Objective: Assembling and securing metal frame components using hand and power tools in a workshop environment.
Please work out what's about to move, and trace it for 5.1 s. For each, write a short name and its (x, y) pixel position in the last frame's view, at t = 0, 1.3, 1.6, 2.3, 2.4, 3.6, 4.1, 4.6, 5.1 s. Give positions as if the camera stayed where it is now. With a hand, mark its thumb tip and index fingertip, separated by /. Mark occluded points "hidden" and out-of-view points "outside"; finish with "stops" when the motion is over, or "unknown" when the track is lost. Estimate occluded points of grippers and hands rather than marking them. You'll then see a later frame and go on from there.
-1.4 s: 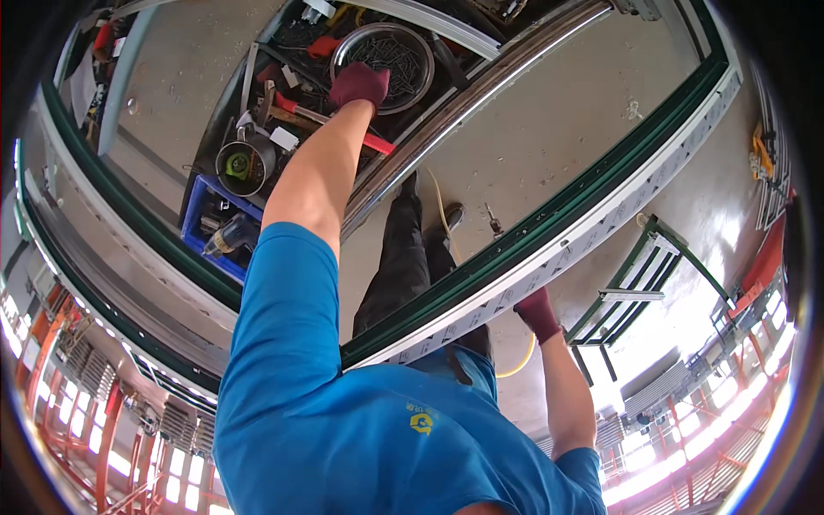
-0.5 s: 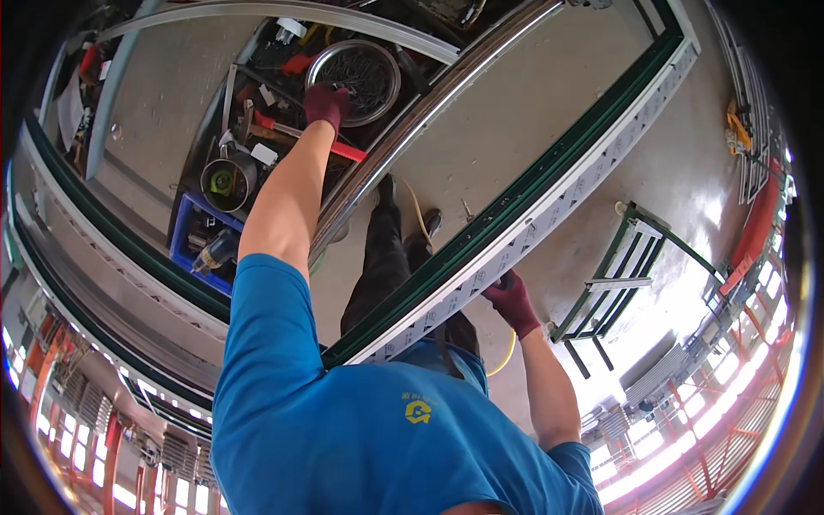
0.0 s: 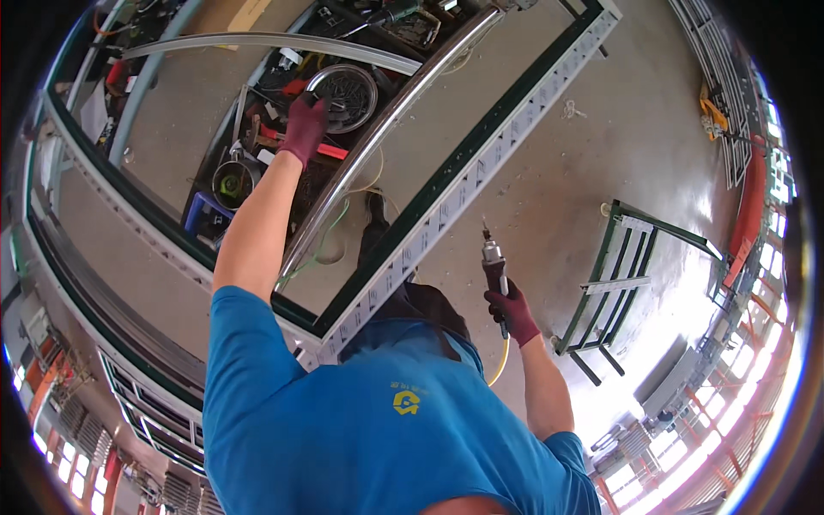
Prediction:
pneumatic screwdriver with yellow hose: (494, 267) (419, 398) (394, 401) (382, 396) (388, 395) (394, 374) (386, 373) stops
long metal screw: hidden (345, 370) (315, 385) (322, 347) (331, 344) (346, 357) (356, 369) (365, 369) (368, 370)
left hand: (326, 101)/(329, 100) (349, 371)/(349, 366) (327, 385)/(322, 380) (295, 390)/(260, 373) (284, 382)/(258, 365) (320, 290)/(289, 273) (299, 281)/(271, 265) (274, 267)/(250, 251) (278, 273)/(258, 256)
right hand: (488, 296)/(492, 289) (430, 419)/(433, 394) (410, 428)/(408, 397) (383, 421)/(398, 398) (390, 420)/(404, 397) (403, 392)/(414, 367) (394, 388)/(405, 362) (389, 386)/(398, 360) (389, 386)/(398, 361)

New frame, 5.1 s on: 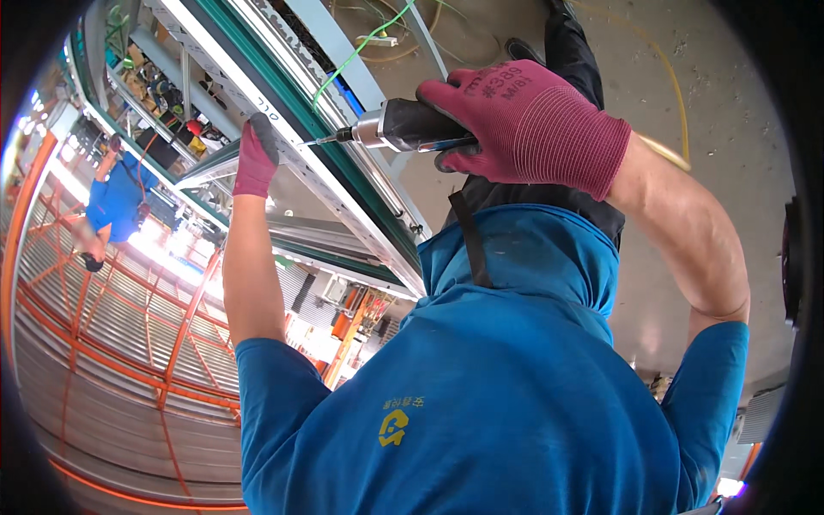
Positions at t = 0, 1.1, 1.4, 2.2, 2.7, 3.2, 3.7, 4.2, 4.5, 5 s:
pneumatic screwdriver with yellow hose: (404, 125) (407, 133) (405, 134) (390, 137) (381, 135) (377, 137) (374, 138) (374, 137) (375, 135) (380, 129)
left hand: (253, 116)/(268, 114) (251, 119)/(263, 112) (258, 119)/(266, 117) (273, 113)/(275, 109) (279, 113)/(277, 106) (278, 109)/(283, 106) (278, 108)/(283, 107) (277, 106)/(284, 108) (280, 105)/(285, 108) (281, 97)/(289, 106)
right hand: (458, 151)/(432, 92) (461, 160)/(438, 105) (456, 162)/(435, 106) (441, 165)/(418, 106) (432, 159)/(407, 106) (423, 161)/(400, 105) (419, 161)/(398, 106) (416, 159)/(394, 103) (417, 160)/(401, 109) (422, 156)/(395, 96)

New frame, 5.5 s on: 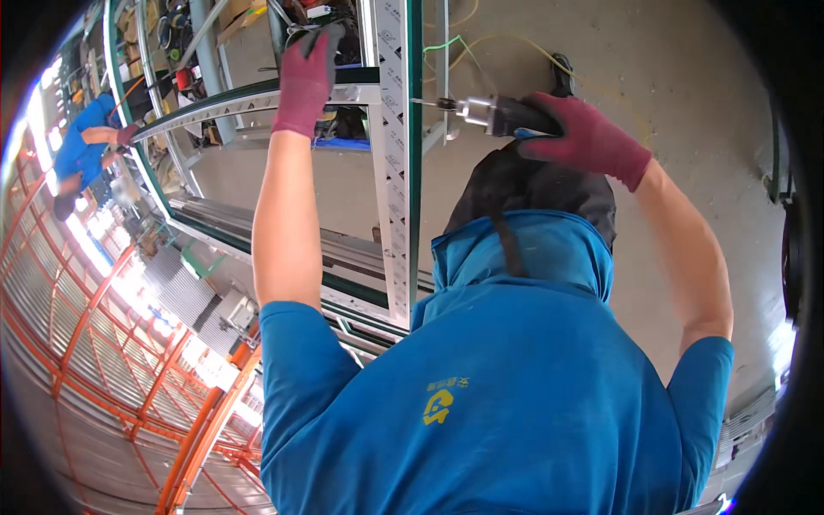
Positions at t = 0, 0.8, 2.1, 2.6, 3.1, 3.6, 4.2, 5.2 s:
pneumatic screwdriver with yellow hose: (505, 116) (506, 134) (540, 104) (546, 113) (529, 110) (523, 106) (512, 93) (494, 93)
long metal screw: hidden (397, 115) (434, 63) (445, 72) (427, 88) (426, 87) (422, 86) (415, 86)
left hand: (330, 37)/(338, 38) (393, 131)/(396, 106) (329, 88)/(318, 88) (317, 73)/(323, 74) (315, 72)/(318, 59) (317, 73)/(321, 56) (318, 74)/(321, 58) (317, 77)/(321, 69)
right hand: (534, 148)/(529, 97) (550, 184)/(537, 118) (573, 152)/(564, 101) (577, 154)/(570, 111) (564, 145)/(557, 96) (556, 137)/(550, 90) (545, 116)/(533, 70) (523, 118)/(512, 71)

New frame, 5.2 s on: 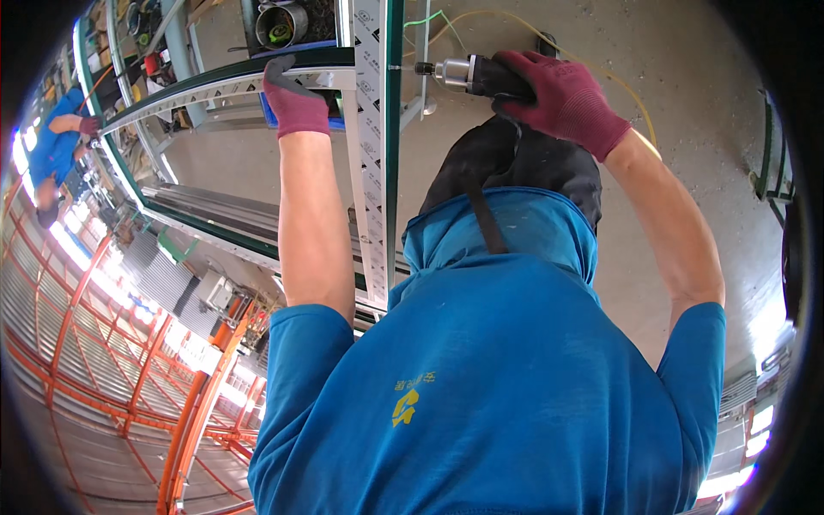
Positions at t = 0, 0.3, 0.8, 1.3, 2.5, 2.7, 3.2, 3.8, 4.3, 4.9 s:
pneumatic screwdriver with yellow hose: (480, 76) (479, 77) (484, 77) (485, 77) (484, 75) (483, 71) (549, 87) (559, 127) (558, 72) outside
left hand: (287, 58)/(292, 49) (285, 55)/(289, 46) (283, 55)/(307, 45) (323, 59)/(352, 67) (315, 64)/(347, 68) (310, 65)/(343, 63) (333, 65)/(355, 69) (380, 64)/(387, 56) (364, 135)/(375, 128) (387, 215)/(385, 218)
right hand: (510, 104)/(502, 54) (505, 105)/(501, 57) (516, 107)/(508, 56) (511, 108)/(510, 54) (522, 75)/(527, 57) (513, 93)/(521, 57) (579, 125)/(591, 92) (588, 162)/(605, 144) (595, 96)/(614, 94) outside

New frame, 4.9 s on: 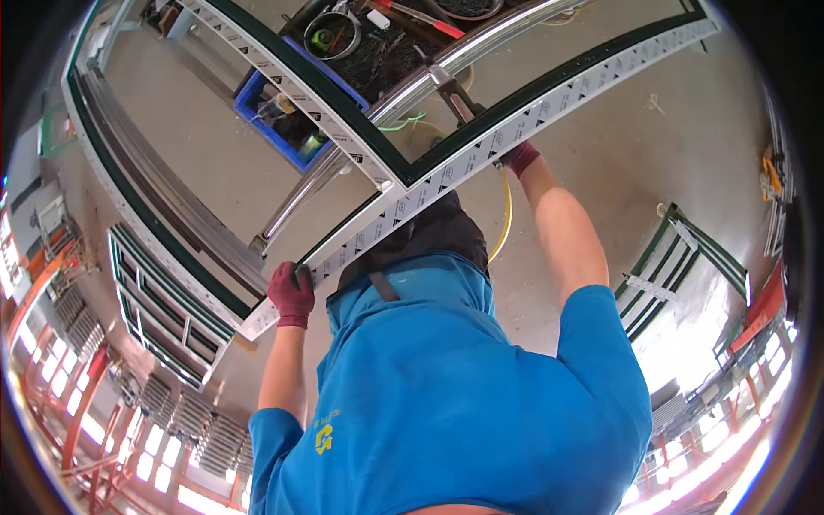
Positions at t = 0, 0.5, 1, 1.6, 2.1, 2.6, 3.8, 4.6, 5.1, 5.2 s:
pneumatic screwdriver with yellow hose: (457, 100) (416, 77) (406, 36) stops
short aluminium strip: (342, 229) (342, 229) (342, 229) (319, 250) (309, 260) (304, 261) (278, 278) outside outside outside
left hand: (305, 269)/(298, 268) (302, 269)/(299, 265) (307, 250)/(304, 246) (301, 241)/(305, 252) (296, 261)/(296, 273) (285, 254)/(294, 265) (245, 274)/(251, 281) (350, 242)/(330, 219) (405, 220)/(369, 181) (406, 218)/(372, 180)
right hand: (476, 118)/(460, 115) (439, 84)/(424, 73) (526, 101)/(522, 87) (314, 233)/(343, 214) (321, 231)/(339, 219) (318, 229)/(341, 217) (303, 238)/(322, 219) (557, 55)/(578, 54) outside outside

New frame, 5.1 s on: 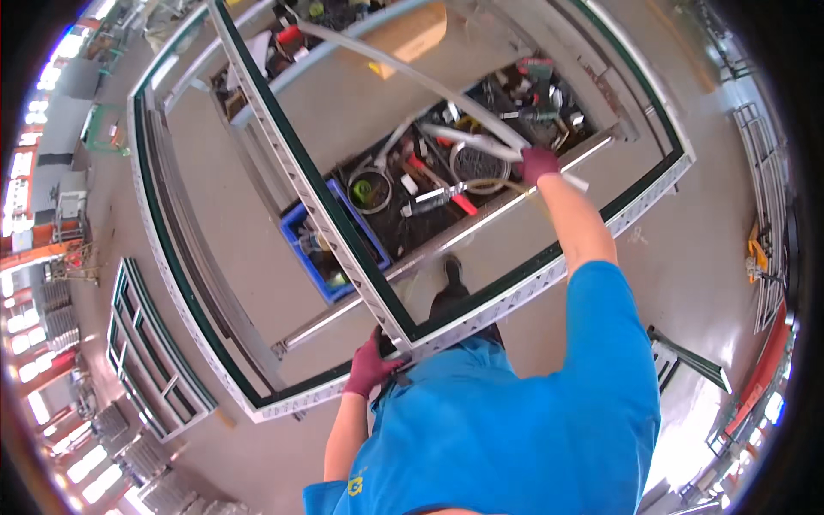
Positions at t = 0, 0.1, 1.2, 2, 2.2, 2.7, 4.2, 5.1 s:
short aluminium strip: (500, 151) (499, 148) (486, 201) stops
long aluminium strip: (415, 76) (415, 76) (415, 76) (415, 76) (415, 76) (415, 76) (386, 49) (174, 266)
left hand: (405, 361)/(380, 326) (406, 360)/(383, 326) (385, 317)/(388, 309) (383, 316)/(377, 308) (378, 334)/(366, 319) (377, 345)/(366, 344) (375, 369)/(363, 360) (294, 331)/(276, 306)
right hand: (518, 167)/(524, 158) (517, 162)/(522, 155) (417, 307)/(414, 291) (415, 295)/(419, 279) (429, 290)/(436, 270) (474, 291)/(481, 277) (495, 131)/(504, 113) (327, 305)/(318, 269)

